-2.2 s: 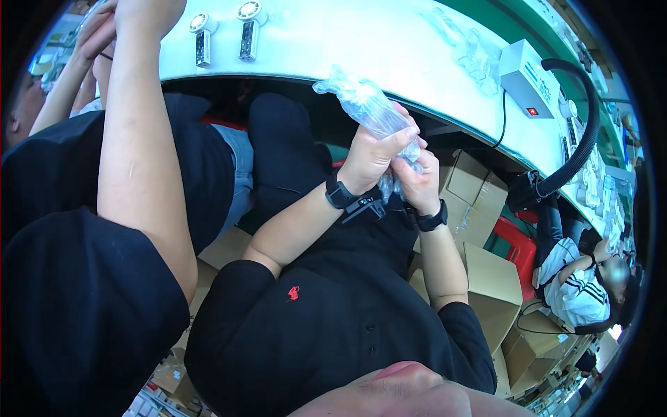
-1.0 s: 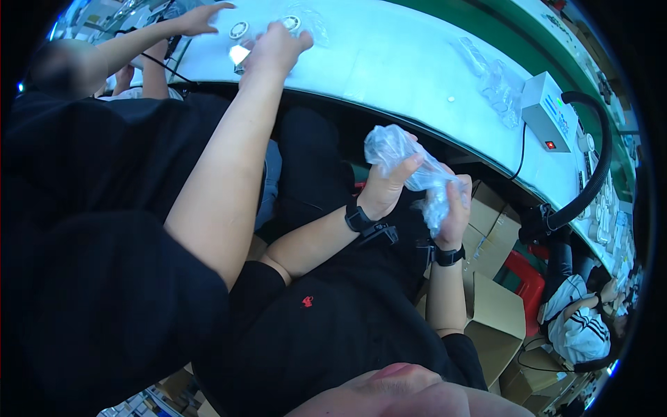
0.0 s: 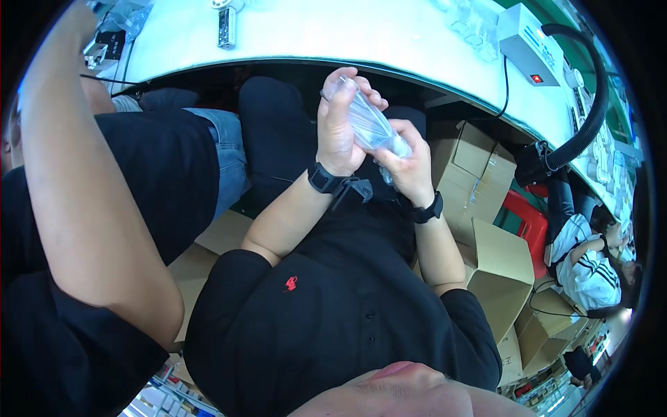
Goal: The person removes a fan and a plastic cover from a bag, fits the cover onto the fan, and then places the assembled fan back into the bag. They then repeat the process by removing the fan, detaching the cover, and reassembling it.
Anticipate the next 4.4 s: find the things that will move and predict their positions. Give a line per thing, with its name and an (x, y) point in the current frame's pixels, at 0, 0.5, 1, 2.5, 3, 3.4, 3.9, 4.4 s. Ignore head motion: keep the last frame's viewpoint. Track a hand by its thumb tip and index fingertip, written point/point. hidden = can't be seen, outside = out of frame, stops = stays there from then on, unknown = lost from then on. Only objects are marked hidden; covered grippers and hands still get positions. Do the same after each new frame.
clear plastic bag: (379, 131) (438, 150) (457, 197) (552, 272) (441, 261) (440, 245) (445, 245) (448, 255)
transparent plastic cover: (360, 113) (370, 119) (393, 105) (487, 192) (440, 147) (439, 140) (447, 163) (434, 212)
white handheld fan: hidden hidden hidden (572, 242) (466, 231) (462, 212) (466, 206) (454, 218)
left hand: (342, 85)/(351, 73) (354, 86)/(364, 79) (403, 86)/(399, 71) (489, 203)/(495, 188) (438, 127)/(449, 130) (435, 133)/(439, 120) (437, 150)/(450, 150) (427, 200)/(431, 197)
right hand: (384, 139)/(388, 127) (456, 125)/(455, 119) (473, 170)/(466, 171) (581, 262)/(585, 252) (482, 264)/(484, 228) (475, 243)/(491, 213) (482, 243)/(495, 211) (480, 237)/(483, 204)

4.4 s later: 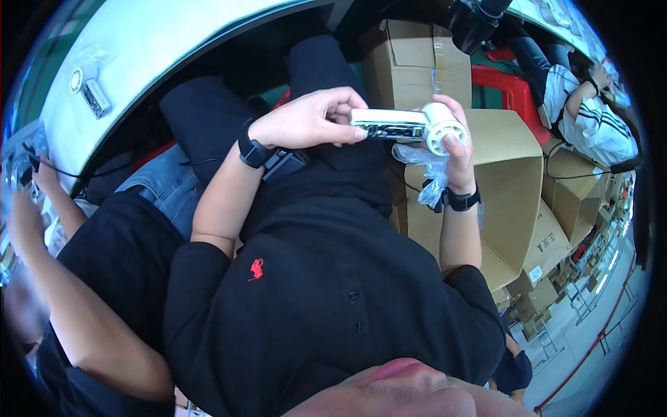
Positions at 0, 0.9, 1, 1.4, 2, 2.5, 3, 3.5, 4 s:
clear plastic bag: (427, 170) (415, 205) (410, 210) (400, 214) (433, 153) (422, 158) (410, 143) (423, 151) (435, 157)
transparent plastic cover: (384, 131) (378, 171) (376, 174) (365, 178) (351, 168) (339, 155) (357, 153) (380, 150) hidden
white handheld fan: (412, 126) (399, 179) (395, 183) (385, 188) (372, 143) (366, 144) (370, 126) (384, 128) (382, 130)
left hand: (366, 124)/(373, 116) (393, 192)/(378, 178) (390, 196)/(378, 180) (381, 201)/(371, 183) (349, 143)/(378, 153) (328, 119)/(385, 150) (344, 122)/(374, 145) (371, 167)/(372, 118) (359, 176)/(361, 114)
right hand: (453, 135)/(440, 93) (410, 143)/(390, 154) (408, 149)/(388, 159) (402, 153)/(383, 162) (424, 91)/(401, 106) (403, 94)/(363, 77) (428, 81)/(359, 67) (439, 81)/(387, 68) (434, 91)/(384, 79)

